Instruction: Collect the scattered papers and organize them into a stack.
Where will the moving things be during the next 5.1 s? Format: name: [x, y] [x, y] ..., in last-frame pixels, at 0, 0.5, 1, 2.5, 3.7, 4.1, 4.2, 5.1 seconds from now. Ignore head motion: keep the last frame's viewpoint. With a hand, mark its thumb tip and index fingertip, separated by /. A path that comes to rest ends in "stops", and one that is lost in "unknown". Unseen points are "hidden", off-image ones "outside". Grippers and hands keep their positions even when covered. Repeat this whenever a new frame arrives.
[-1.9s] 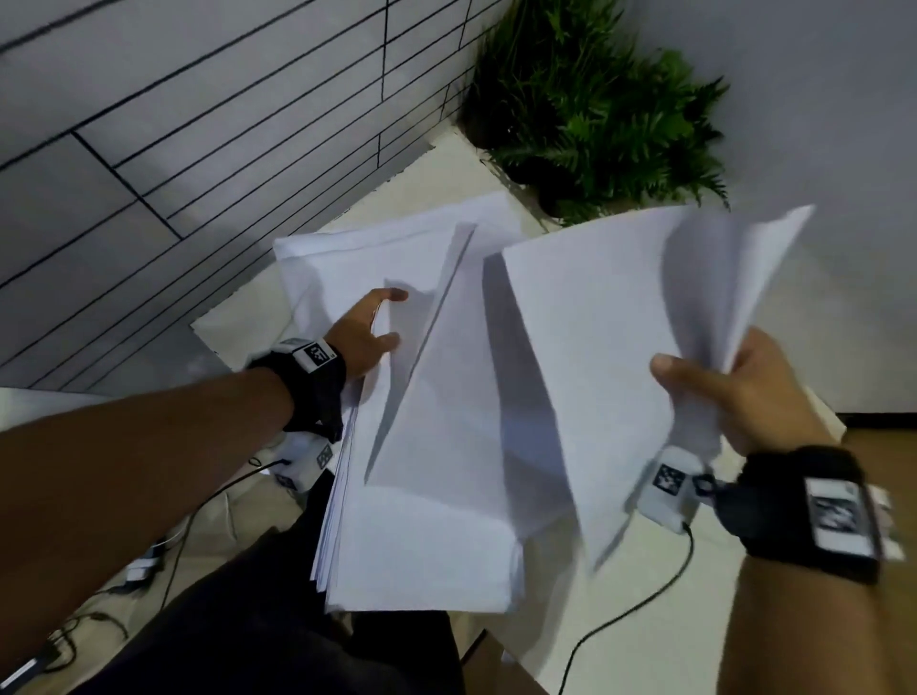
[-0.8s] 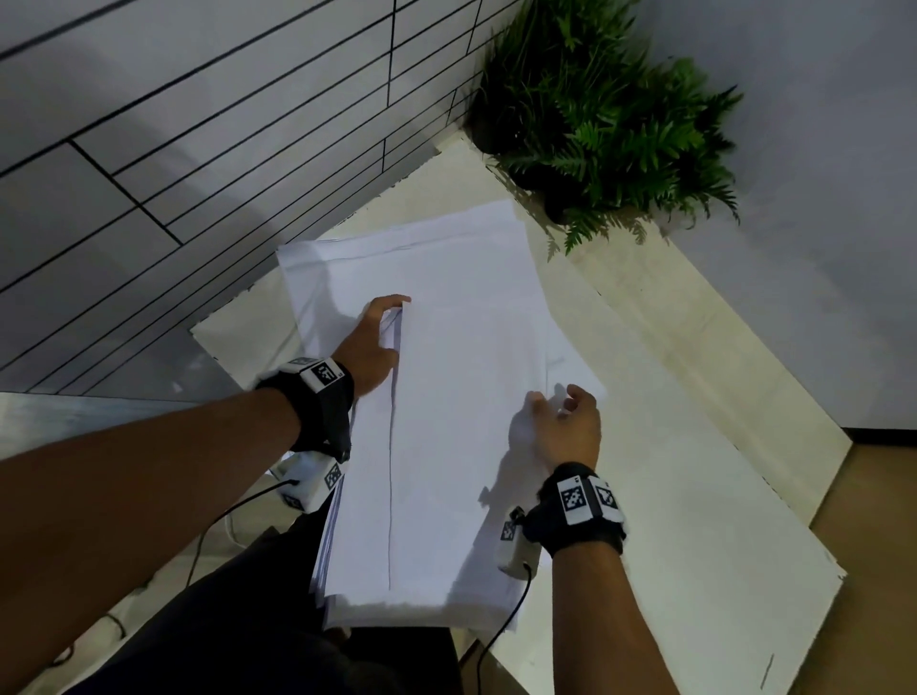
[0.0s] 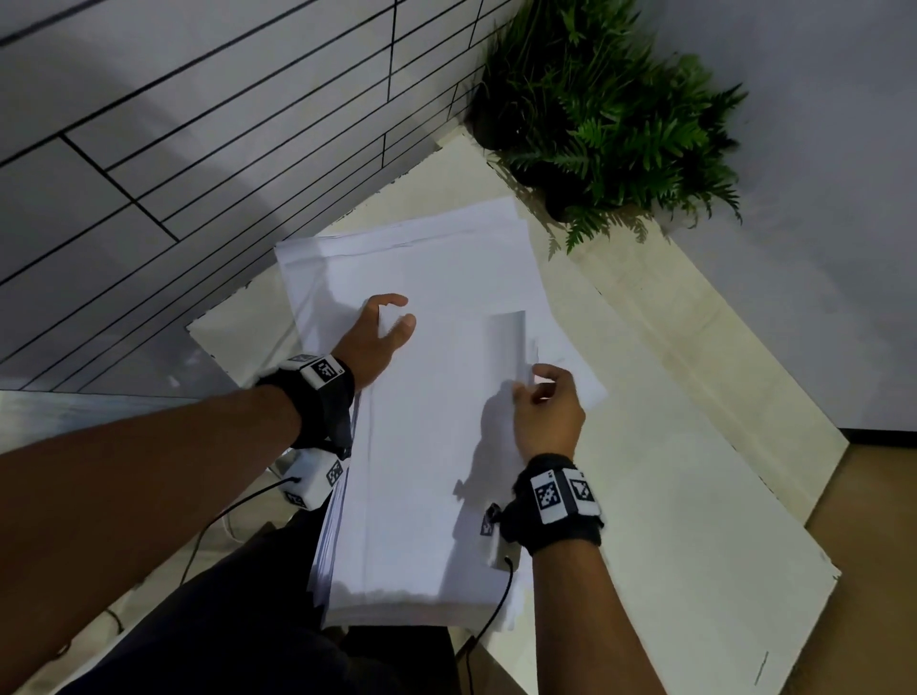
thick stack of white paper: [433, 464] [431, 463] [437, 471] [416, 468] [401, 454] [407, 455] [409, 454] [390, 488]
thin bunch of white papers: [418, 275] [418, 275] [418, 275] [439, 300] [532, 354] [590, 364] [662, 359] [492, 444]
left hand: [407, 316]/[406, 302] [409, 343]/[411, 313] [429, 349]/[414, 304] [388, 350]/[357, 323] [371, 338]/[345, 309] [381, 337]/[356, 309] [383, 335]/[362, 309] [395, 323]/[386, 311]
right hand: [527, 383]/[538, 372] [516, 396]/[553, 357] [512, 395]/[522, 358] [513, 322]/[535, 345] [539, 382]/[550, 401] [620, 368]/[639, 373] [691, 359]/[708, 363] [548, 395]/[560, 391]

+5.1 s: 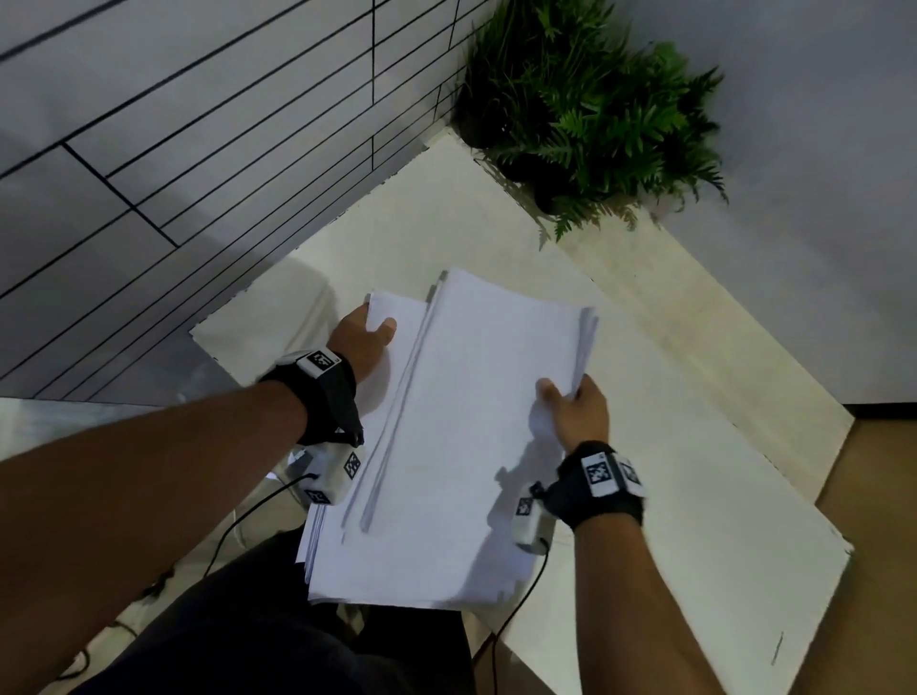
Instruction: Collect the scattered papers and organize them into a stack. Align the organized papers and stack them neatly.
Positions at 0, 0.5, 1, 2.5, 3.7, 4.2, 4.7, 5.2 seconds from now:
thick stack of white paper: [394, 480] [433, 458] [424, 473] [430, 478] [655, 265] [629, 341] [649, 314] [631, 322]
left hand: [391, 318]/[382, 308] [423, 347]/[410, 312] [433, 336]/[434, 316] [433, 333]/[425, 320] [560, 298]/[549, 265] [565, 330]/[567, 254] [588, 244]/[591, 236] [612, 236]/[635, 183]
right hand: [545, 380]/[558, 377] [534, 355]/[575, 324] [510, 372]/[523, 357] [553, 363]/[539, 369] [679, 329]/[739, 322] [666, 369]/[711, 353] [852, 335]/[806, 298] [773, 323]/[828, 286]

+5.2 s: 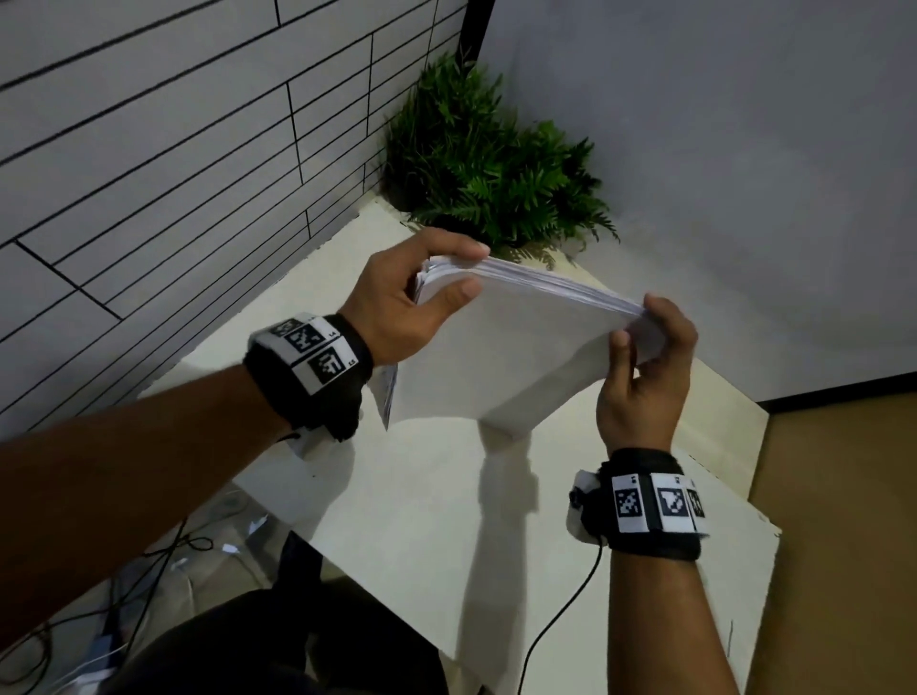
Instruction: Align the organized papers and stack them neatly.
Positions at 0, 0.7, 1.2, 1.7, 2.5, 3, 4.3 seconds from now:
thick stack of white paper: [509, 341] [502, 359] [526, 330] [512, 363] [526, 336] [522, 349] [670, 594]
left hand: [476, 276]/[481, 237] [471, 277]/[463, 265] [480, 275]/[476, 251] [475, 304]/[474, 268] [462, 341]/[466, 334] [464, 337]/[451, 284] [642, 556]/[625, 513]
right hand: [624, 332]/[649, 298] [595, 334]/[628, 292] [613, 305]/[677, 299] [539, 372]/[574, 360] [534, 352]/[565, 346] [592, 355]/[640, 354] [774, 622]/[766, 607]

